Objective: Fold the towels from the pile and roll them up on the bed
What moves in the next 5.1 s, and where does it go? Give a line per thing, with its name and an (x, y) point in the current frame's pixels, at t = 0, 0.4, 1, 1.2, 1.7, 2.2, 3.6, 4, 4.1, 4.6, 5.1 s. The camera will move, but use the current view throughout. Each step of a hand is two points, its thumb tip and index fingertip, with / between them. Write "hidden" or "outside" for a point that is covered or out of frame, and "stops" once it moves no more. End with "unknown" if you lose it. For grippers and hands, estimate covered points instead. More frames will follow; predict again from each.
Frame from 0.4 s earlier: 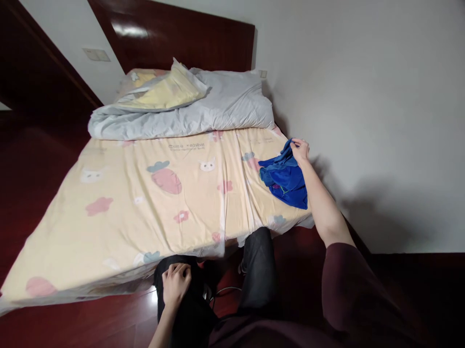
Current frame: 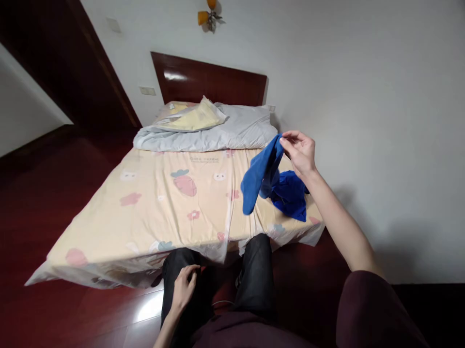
blue towel: (262, 172) (216, 263) (237, 290) (223, 279) (201, 275) (185, 287) (197, 256) (198, 252) (198, 251) (190, 184) (198, 208)
left hand: (196, 271)/(201, 269) (208, 272)/(206, 252) (248, 294)/(239, 294) (220, 284)/(219, 286) (177, 295)/(193, 288) (144, 279)/(161, 269) (32, 276)/(53, 270) (36, 272)/(52, 270) (66, 251)/(75, 253) (86, 191)/(94, 189) (134, 238)/(139, 236)
right hand: (278, 138)/(281, 136) (222, 231)/(221, 229) (255, 286)/(250, 287) (244, 275)/(237, 280) (227, 279)/(221, 278) (238, 272)/(231, 273) (296, 227)/(298, 228) unknown

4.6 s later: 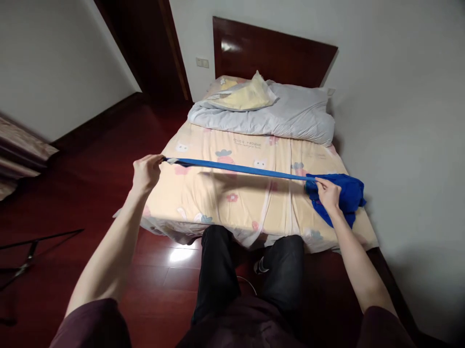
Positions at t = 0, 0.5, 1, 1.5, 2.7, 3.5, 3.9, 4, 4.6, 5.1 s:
blue towel: (238, 169) (236, 192) (236, 201) (236, 206) stops
left hand: (159, 160)/(164, 158) (184, 206)/(187, 205) (175, 216)/(180, 214) (221, 202)/(219, 194) (220, 202)/(218, 193) (222, 198)/(217, 190) (233, 194)/(233, 186) (218, 189)/(217, 181) (199, 182)/(195, 175) (199, 181)/(195, 175)
right hand: (317, 182)/(313, 180) (288, 217)/(284, 217) (295, 227)/(289, 226) (231, 204)/(227, 197) (282, 208)/(280, 201) (282, 208)/(280, 200) (282, 208)/(280, 201) (282, 208)/(280, 200) (283, 208)/(280, 201) (258, 196)/(259, 189)

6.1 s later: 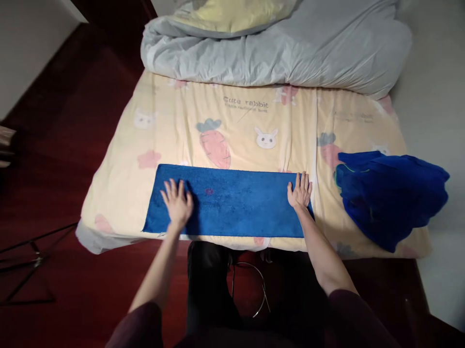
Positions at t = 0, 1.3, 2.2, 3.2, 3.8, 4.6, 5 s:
blue towel: (231, 201) (233, 196) (238, 233) outside (257, 232) (252, 200) (253, 204)
left hand: (191, 194)/(187, 183) (233, 232)/(239, 232) outside/(82, 301) unknown
right hand: (291, 184)/(299, 173) (236, 172)/(237, 168) (393, 340)/(351, 232) unknown

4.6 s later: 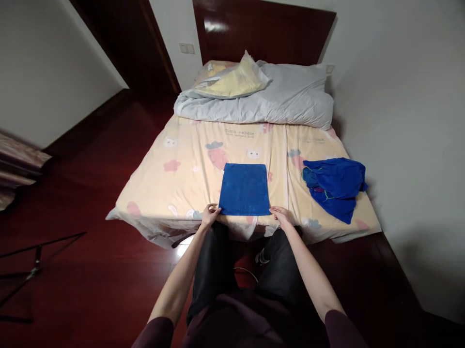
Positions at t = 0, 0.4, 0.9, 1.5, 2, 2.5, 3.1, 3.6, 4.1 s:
left hand: (224, 208)/(217, 206) (221, 212)/(215, 210) (222, 218)/(216, 215) (224, 192)/(218, 192) (227, 171)/(223, 167) (227, 165)/(224, 161) (240, 178)/(237, 170) (238, 205)/(236, 194) (224, 221)/(222, 209)
right hand: (268, 211)/(271, 210) (270, 213)/(276, 212) (267, 217)/(274, 215) (265, 196)/(272, 196) (262, 172)/(265, 172) (264, 167)/(266, 169) (248, 179)/(251, 170) (244, 201)/(245, 192) (266, 216)/(266, 207)

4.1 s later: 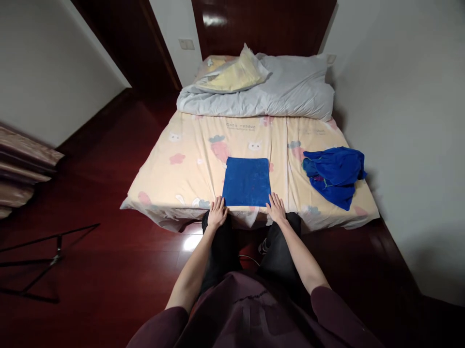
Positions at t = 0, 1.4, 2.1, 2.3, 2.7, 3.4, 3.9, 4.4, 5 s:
left hand: (227, 209)/(225, 198) (219, 208)/(226, 203) (223, 204)/(222, 203) (223, 203)/(223, 204) (222, 201)/(222, 203) (222, 201)/(222, 202) (221, 201)/(222, 199) (228, 208)/(230, 201) (220, 207)/(228, 199)
right hand: (267, 204)/(267, 196) (271, 207)/(266, 203) (265, 203)/(270, 208) (267, 202)/(272, 207) (268, 201)/(271, 207) (268, 201)/(269, 205) (268, 201)/(270, 203) (262, 208)/(260, 202) (269, 206)/(262, 200)

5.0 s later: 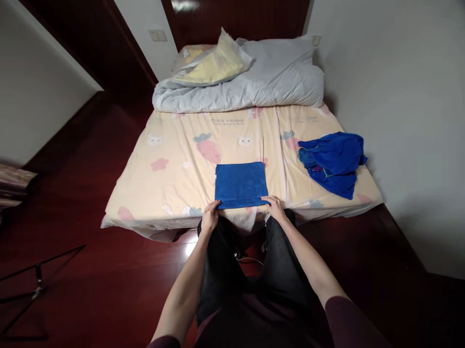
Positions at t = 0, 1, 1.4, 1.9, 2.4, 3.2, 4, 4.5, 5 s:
blue towel: (241, 186) (240, 189) (239, 191) (240, 191) (240, 191) (240, 192) (240, 191) (239, 191) (238, 195)
left hand: (214, 212)/(222, 202) (214, 205)/(215, 205) (214, 207)/(215, 207) (214, 207)/(215, 208) (214, 207)/(215, 208) (214, 210)/(221, 204) (214, 214)/(219, 204) (211, 211)/(216, 203) (212, 206)/(211, 201)

